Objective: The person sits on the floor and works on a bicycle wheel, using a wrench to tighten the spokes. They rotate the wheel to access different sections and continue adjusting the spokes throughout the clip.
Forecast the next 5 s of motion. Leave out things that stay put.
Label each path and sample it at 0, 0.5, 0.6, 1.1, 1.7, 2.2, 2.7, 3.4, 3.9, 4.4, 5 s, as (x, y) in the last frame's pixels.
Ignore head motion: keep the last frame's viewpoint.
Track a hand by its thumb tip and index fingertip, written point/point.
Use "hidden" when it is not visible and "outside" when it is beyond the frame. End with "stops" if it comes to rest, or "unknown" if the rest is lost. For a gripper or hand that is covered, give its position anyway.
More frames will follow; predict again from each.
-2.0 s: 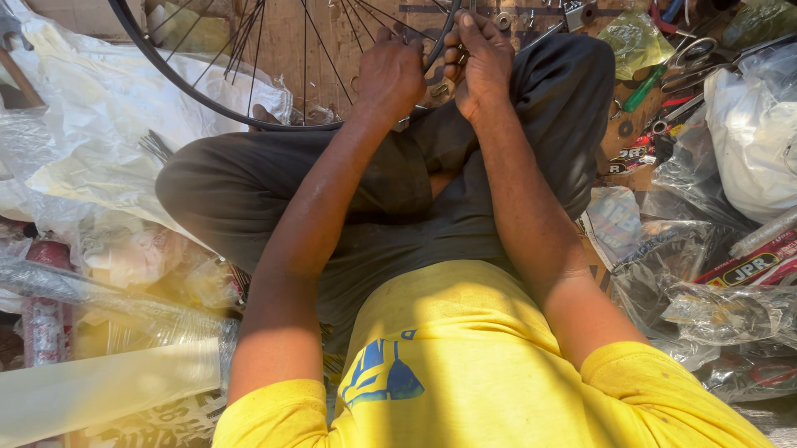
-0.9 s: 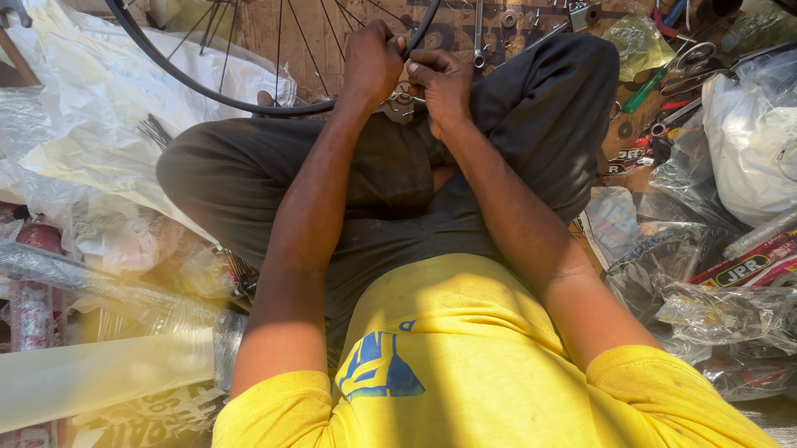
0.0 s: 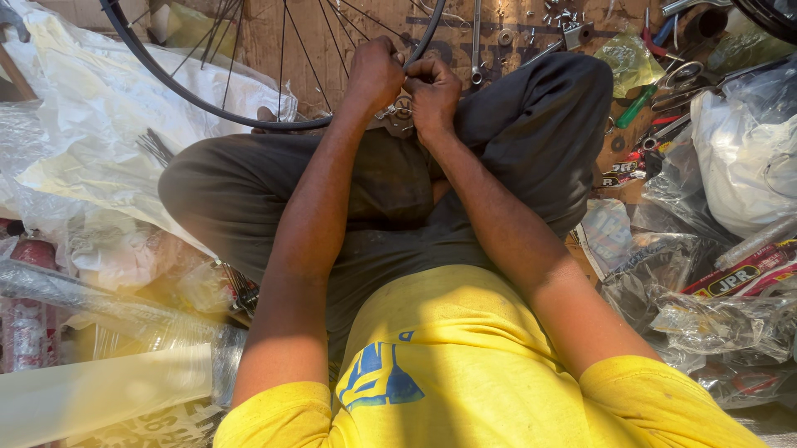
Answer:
black spoked bicycle wheel: (268, 44) (270, 40) (268, 38) (274, 38) (278, 43) (274, 44) (273, 42) (280, 49) (283, 50) (284, 46) (287, 45)
left hand: (395, 58)/(391, 57) (400, 52)/(395, 58) (401, 47)/(394, 49) (402, 47)/(399, 59) (407, 45)/(407, 51) (404, 42)/(405, 44) (399, 47)/(401, 46) (388, 72)/(400, 41) (398, 78)/(399, 55) (400, 77)/(400, 61) (373, 112)/(369, 107)
right hand: (405, 79)/(409, 72) (406, 74)/(411, 67) (405, 75)/(408, 68) (407, 74)/(414, 68) (410, 76)/(411, 68) (408, 69)/(410, 66) (407, 71)/(407, 64) (406, 73)/(409, 65) (405, 76)/(407, 68) (405, 80)/(407, 71) (449, 57)/(453, 51)

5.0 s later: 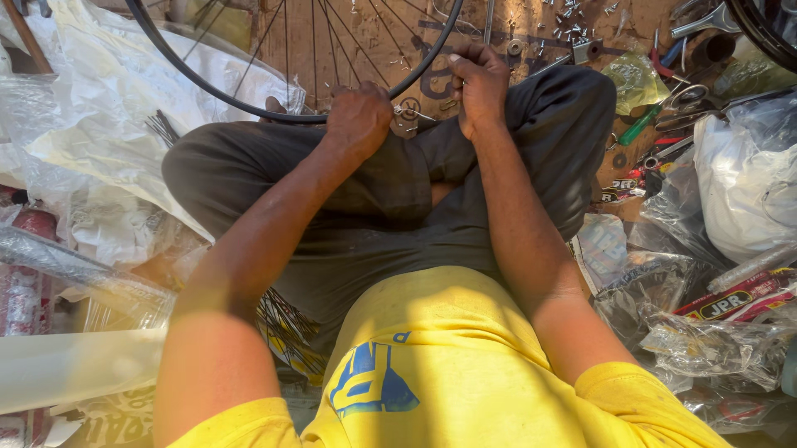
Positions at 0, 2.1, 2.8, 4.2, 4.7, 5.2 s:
black spoked bicycle wheel: (296, 40) outside outside (342, 10) (325, 6) outside
left hand: (376, 111)/(373, 106) outside outside (374, 124)/(379, 109) (380, 119)/(376, 109) outside
right hand: (452, 62)/(456, 56) outside (400, 12)/(423, 18) (415, 29)/(436, 41) (402, 33)/(419, 42) outside

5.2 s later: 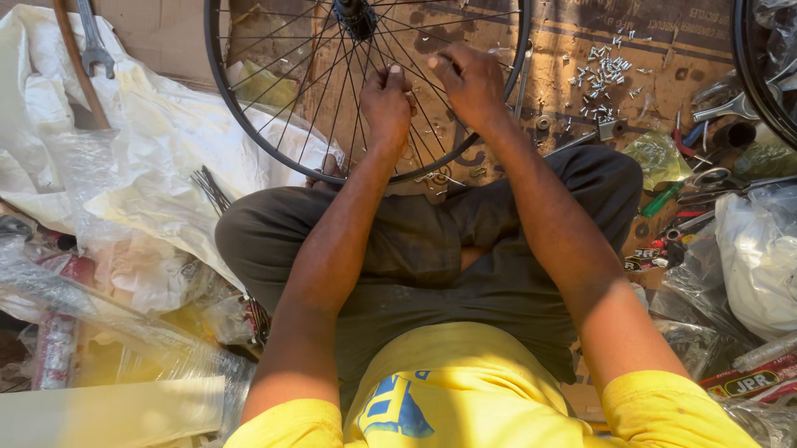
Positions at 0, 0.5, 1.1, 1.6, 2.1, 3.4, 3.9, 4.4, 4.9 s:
black spoked bicycle wheel: (365, 52) (374, 60) (370, 55) (367, 56) (365, 57) (355, 65) (363, 97) (357, 107) (358, 110)
left hand: (395, 62)/(404, 70) (386, 68)/(388, 65) (397, 61)/(401, 67) (384, 58)/(387, 67) (399, 72)/(394, 64) (410, 134)/(402, 125) (429, 146)/(422, 147) (446, 123)/(443, 130) (445, 122)/(439, 129)
right hand: (431, 68)/(444, 65) (430, 29)/(440, 25) (429, 120)/(439, 137) (424, 137)/(434, 154) (431, 124)/(446, 146) (487, 139)/(483, 128) (466, 142)/(465, 137) (455, 157)/(458, 155) (446, 155)/(450, 156)

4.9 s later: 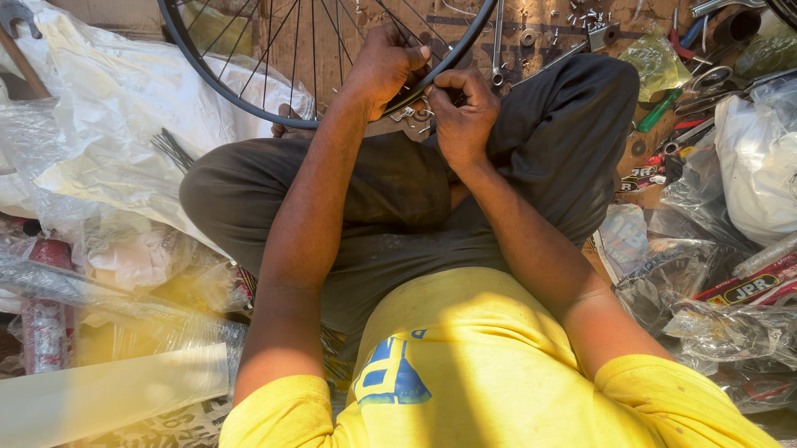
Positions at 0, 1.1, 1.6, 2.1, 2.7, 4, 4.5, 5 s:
black spoked bicycle wheel: (324, 40) (336, 35) (332, 29) (330, 22) (329, 28) (330, 40) (344, 55) (345, 49)
left hand: (428, 44)/(422, 54) (405, 20)/(404, 23) (410, 36)/(384, 11) (441, 62)/(426, 67) (434, 65)/(425, 72) (431, 66)/(421, 55) (423, 65)/(437, 58) (441, 80)/(440, 66)
right hand: (433, 84)/(438, 85) (431, 87)/(449, 79) (426, 85)/(445, 76) (434, 85)/(452, 80) (433, 87)/(449, 80) (439, 93)/(448, 87) (430, 112)/(434, 102) (411, 137)/(411, 122)

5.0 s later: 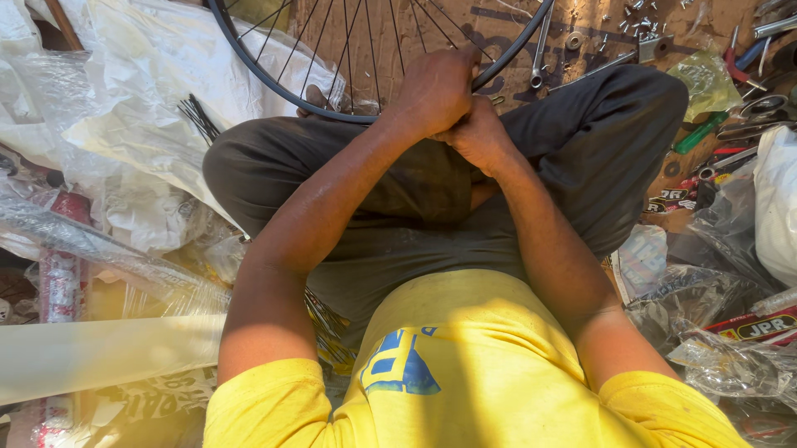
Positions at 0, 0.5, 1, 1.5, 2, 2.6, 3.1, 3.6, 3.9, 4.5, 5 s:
black spoked bicycle wheel: (374, 37) (357, 30) (350, 38) (355, 44) (348, 46) (351, 46) (352, 45) (359, 47) (359, 50) (354, 49) (354, 45)
left hand: (467, 80)/(468, 65) (469, 45)/(474, 52) (460, 49)/(467, 55) (466, 50)/(470, 58) (459, 44)/(467, 56) (464, 47)/(469, 54) (464, 47)/(470, 55) (472, 54)/(467, 61) (473, 50)/(469, 57) (458, 31)/(457, 49) (470, 53)/(468, 60)
right hand: (429, 135)/(431, 119) (532, 64)/(526, 52) (513, 67)/(503, 57) (484, 87)/(480, 80) (460, 82)/(466, 82) (464, 78)/(476, 77) (466, 77)/(477, 76) (470, 79)/(483, 79) (477, 76)/(489, 74) (468, 78)/(483, 75) (468, 80)/(477, 74)

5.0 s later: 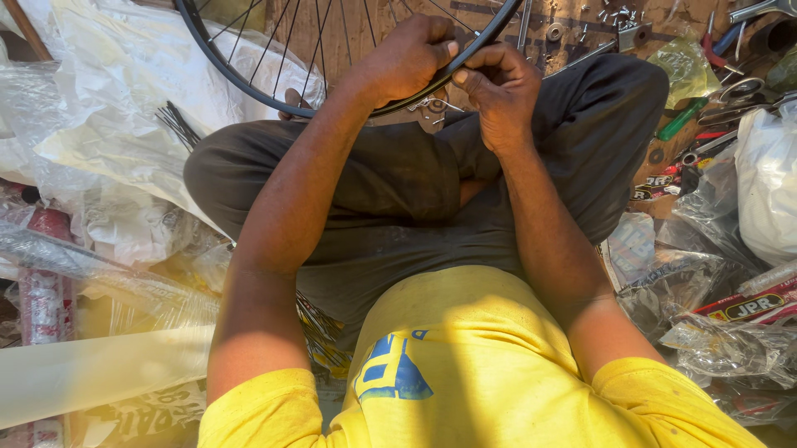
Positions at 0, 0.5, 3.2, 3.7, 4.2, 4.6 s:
black spoked bicycle wheel: (342, 37) (343, 39) (359, 17) (364, 23) (371, 23) (363, 24)
right hand: (461, 68)/(470, 62) (464, 70)/(473, 65) (444, 99)/(455, 108) stops

